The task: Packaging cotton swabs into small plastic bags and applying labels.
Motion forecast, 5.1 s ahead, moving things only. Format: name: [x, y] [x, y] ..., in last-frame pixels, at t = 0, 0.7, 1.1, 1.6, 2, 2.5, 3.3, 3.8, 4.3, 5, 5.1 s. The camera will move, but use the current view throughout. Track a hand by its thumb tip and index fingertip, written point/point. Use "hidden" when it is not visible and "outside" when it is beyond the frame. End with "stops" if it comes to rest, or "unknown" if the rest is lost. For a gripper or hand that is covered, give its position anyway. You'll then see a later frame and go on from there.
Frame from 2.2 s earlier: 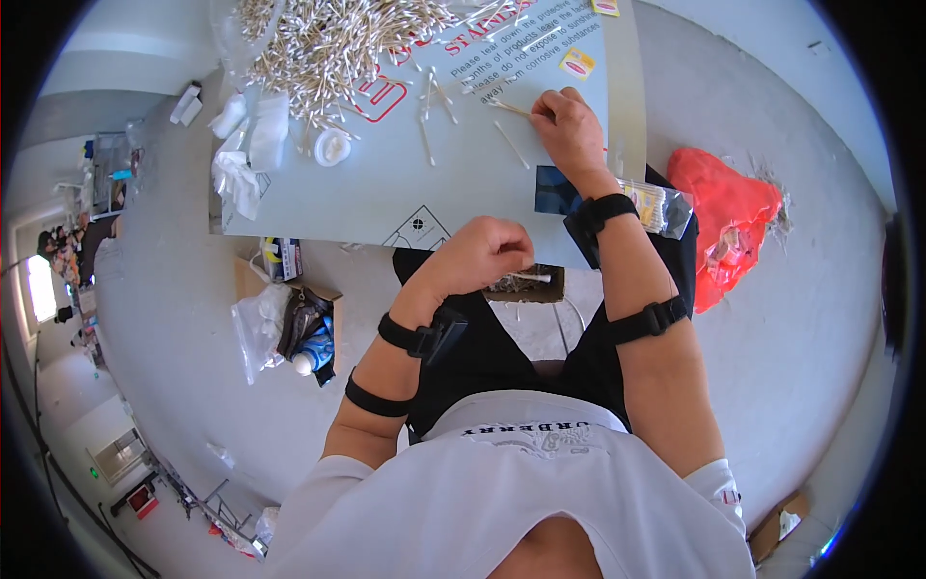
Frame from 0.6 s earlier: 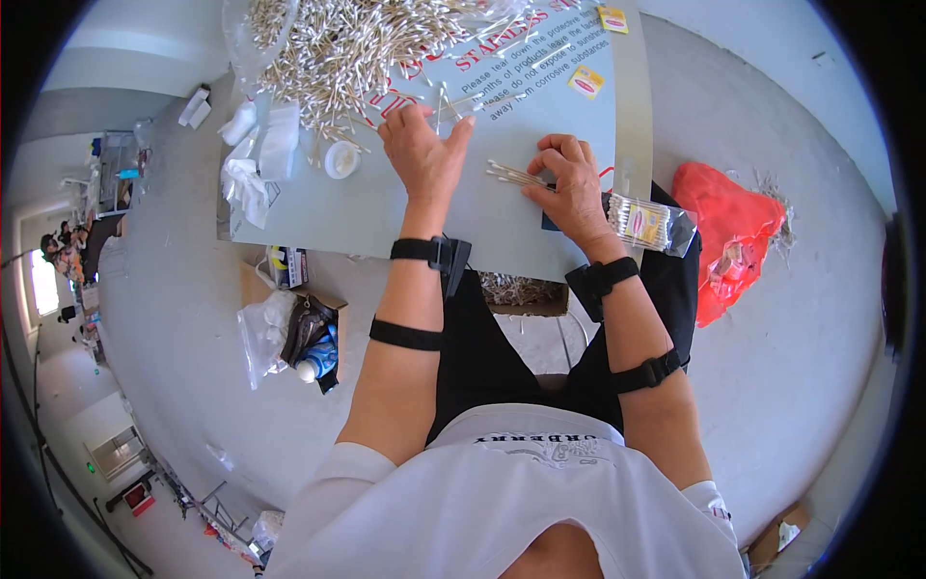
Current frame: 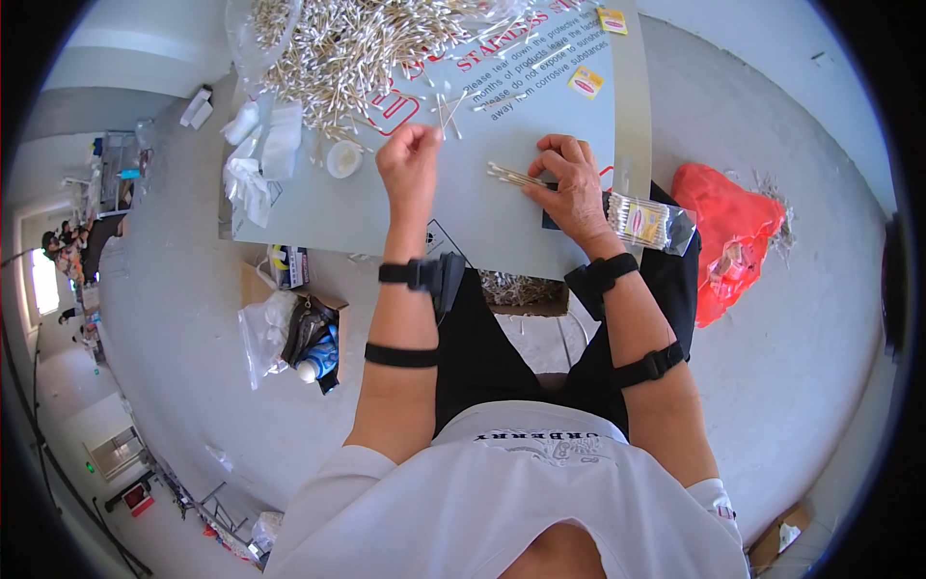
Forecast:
bunch of wooden cotton swabs: [515, 177] [511, 186] [513, 187] [514, 187] [511, 194] [521, 194] [513, 192] [521, 195] [534, 184] stops
small cluster of cotton swabs: [449, 111] [442, 107] [459, 101] [514, 108] [518, 139] [518, 139] [518, 139] [525, 158] hidden hidden hidden
left hand: [434, 134]/[430, 140] [445, 124]/[429, 126] [451, 107]/[441, 105] [499, 114]/[493, 111] [504, 85]/[494, 74] [542, 58]/[515, 41] [501, 109]/[493, 101] [515, 151]/[523, 135] [521, 183]/[516, 165] [487, 165]/[465, 129] [498, 167]/[476, 130]
right hand: [533, 188]/[539, 176] [534, 195]/[539, 184] [535, 194]/[539, 185] [533, 194]/[537, 185] [531, 199]/[536, 190] [532, 201]/[537, 193] [531, 199]/[538, 193] [537, 196]/[539, 191] [551, 195]/[562, 158] [589, 162]/[585, 139] [582, 160]/[578, 137]

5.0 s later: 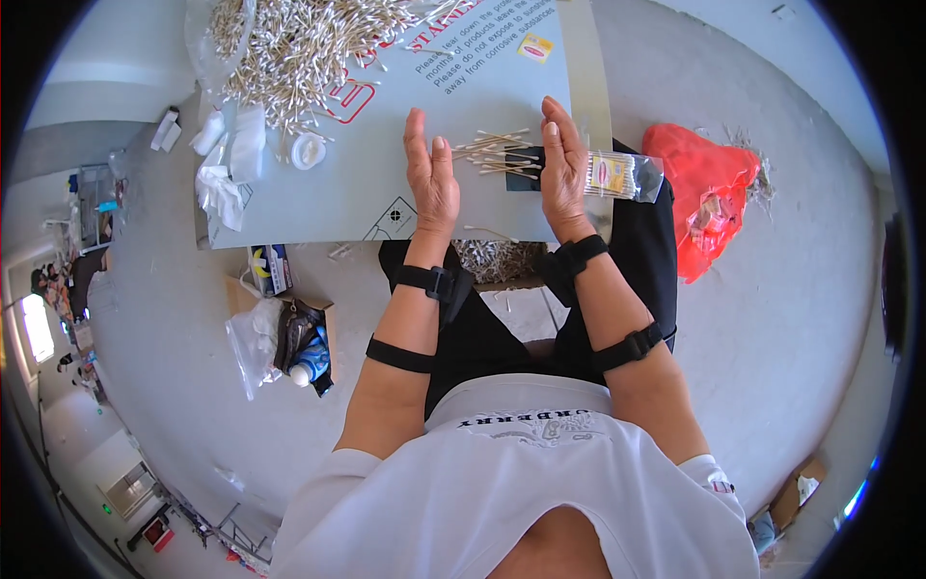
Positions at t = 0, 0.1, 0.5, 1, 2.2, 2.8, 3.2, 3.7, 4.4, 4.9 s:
left hand: [448, 137]/[424, 106] [458, 136]/[435, 106] [481, 151]/[457, 106] unknown
right hand: [549, 123]/[543, 103] [542, 121]/[537, 101] [538, 123]/[535, 110] [515, 118]/[518, 118] [551, 145]/[543, 125] [526, 142]/[524, 128] [513, 164]/[515, 157] stops

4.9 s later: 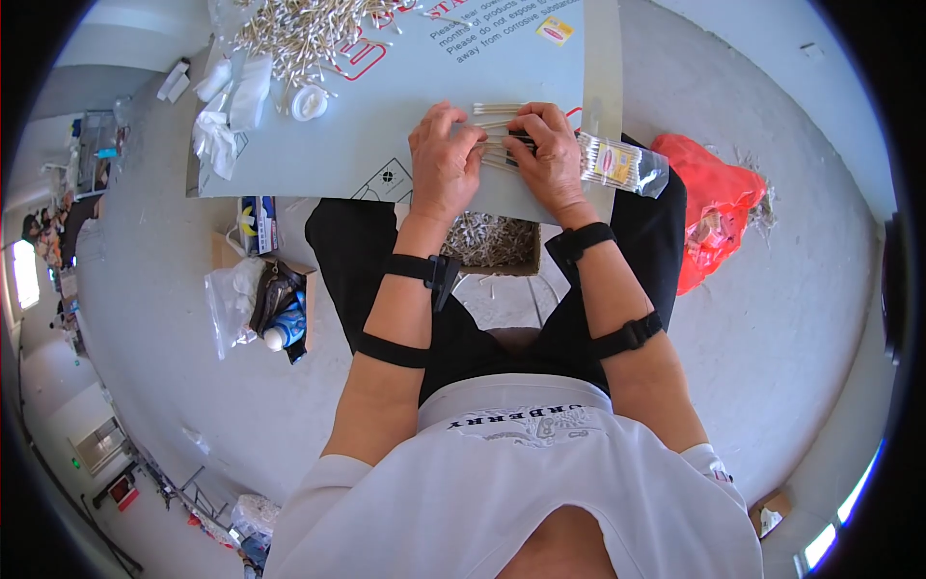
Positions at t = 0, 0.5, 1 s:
left hand: [477, 150]/[480, 138] [479, 131]/[480, 125] [478, 126]/[477, 120]

